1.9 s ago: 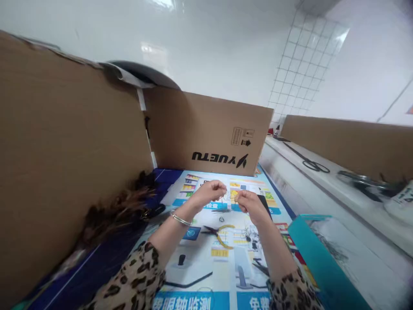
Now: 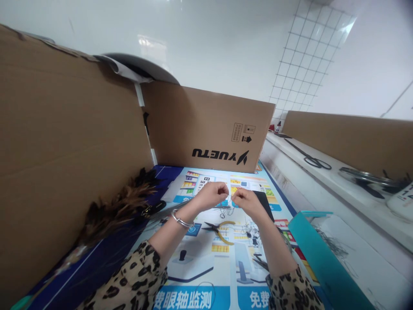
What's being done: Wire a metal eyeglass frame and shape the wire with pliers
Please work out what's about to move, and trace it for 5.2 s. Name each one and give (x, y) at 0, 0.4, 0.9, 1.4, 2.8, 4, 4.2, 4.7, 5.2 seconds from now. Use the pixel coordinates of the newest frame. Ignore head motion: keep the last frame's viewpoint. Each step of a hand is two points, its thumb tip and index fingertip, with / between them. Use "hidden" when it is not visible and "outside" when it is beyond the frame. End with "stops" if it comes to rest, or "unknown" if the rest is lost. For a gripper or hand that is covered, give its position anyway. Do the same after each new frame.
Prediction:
thin metal wire eyeglass frame: (230, 195) (230, 193) (230, 193) (232, 192) (232, 194) (218, 222) (219, 223) (217, 222) (215, 223)
left hand: (225, 196)/(228, 197) (225, 193)/(227, 195) (224, 191)/(224, 194) (225, 195)/(228, 193) (226, 197)/(228, 192) (211, 220)/(214, 225) (211, 220)/(213, 225) (211, 220)/(211, 225) (210, 218)/(210, 222)
right hand: (235, 199)/(235, 202) (236, 197)/(236, 200) (237, 195)/(238, 199) (239, 193)/(241, 197) (238, 192)/(240, 197) (228, 218)/(227, 224) (227, 219)/(227, 226) (227, 219)/(224, 219) (218, 228)/(219, 221)

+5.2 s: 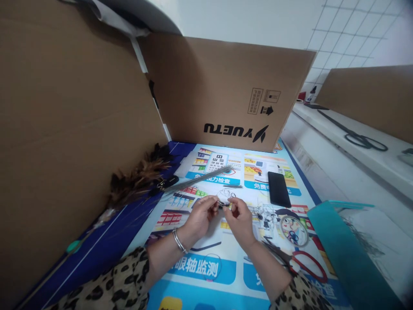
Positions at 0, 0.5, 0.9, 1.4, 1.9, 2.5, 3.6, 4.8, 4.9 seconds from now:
right hand: (228, 209)/(229, 201) (230, 208)/(229, 206) (229, 209)/(228, 204) (231, 208)/(229, 206) (234, 206)/(232, 202) (238, 203)/(232, 200) (239, 203)/(235, 203) (234, 204)/(234, 209) (236, 203)/(234, 207)

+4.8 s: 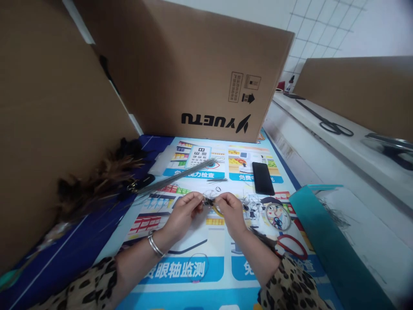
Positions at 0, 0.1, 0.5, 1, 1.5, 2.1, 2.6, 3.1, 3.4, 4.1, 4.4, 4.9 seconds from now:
left hand: (202, 197)/(204, 202) (202, 196)/(205, 200) (207, 202)/(207, 199) (202, 198)/(204, 199) (201, 196)/(202, 200) (201, 196)/(202, 195) (204, 199)/(204, 205) (206, 201)/(206, 209) (202, 199)/(203, 204) (200, 196)/(200, 193) (202, 198)/(205, 191) (201, 197)/(206, 193)

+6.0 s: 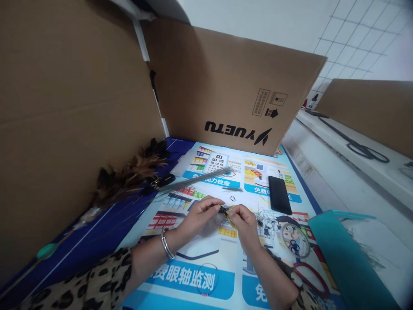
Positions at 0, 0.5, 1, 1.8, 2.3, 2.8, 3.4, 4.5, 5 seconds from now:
left hand: (219, 206)/(224, 204) (220, 208)/(222, 204) (220, 207)/(221, 205) (220, 208)/(222, 206) (220, 209)/(222, 206) (220, 209)/(221, 207) (219, 207)/(218, 212) (214, 206)/(213, 211) (213, 206)/(213, 211)
right hand: (232, 212)/(232, 218) (231, 212)/(231, 218) (230, 212)/(230, 218) (230, 213)/(231, 218) (230, 213)/(231, 219) (230, 213)/(231, 218) (231, 212)/(231, 218) (227, 213)/(225, 214) (226, 215)/(226, 213)

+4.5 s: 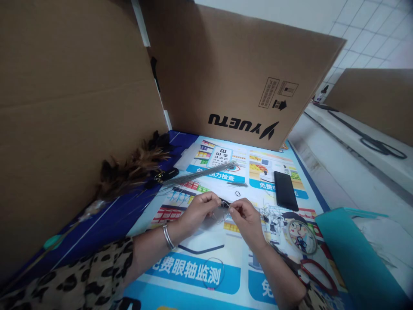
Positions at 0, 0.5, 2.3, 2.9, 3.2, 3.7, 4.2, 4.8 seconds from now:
right hand: (233, 209)/(232, 210) (233, 211)/(232, 208) (236, 206)/(236, 212) (241, 203)/(241, 210) stops

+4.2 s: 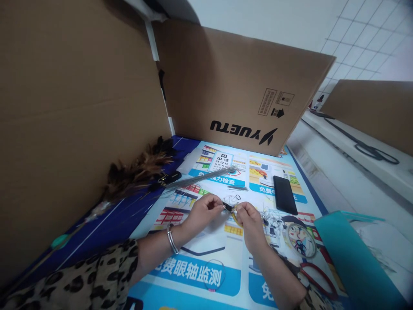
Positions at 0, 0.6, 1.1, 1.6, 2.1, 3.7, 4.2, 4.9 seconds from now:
left hand: (224, 206)/(222, 206) (221, 202)/(221, 202) (225, 211)/(231, 209) (229, 218)/(237, 212) (223, 209)/(227, 208) (223, 201)/(220, 210) (219, 198)/(218, 202) (220, 201)/(218, 204)
right hand: (239, 206)/(239, 212) (240, 206)/(240, 212) (243, 205)/(241, 212) (243, 205)/(241, 211) (245, 204)/(244, 211) (239, 207)/(238, 214) (234, 210)/(235, 207) (230, 216)/(231, 211)

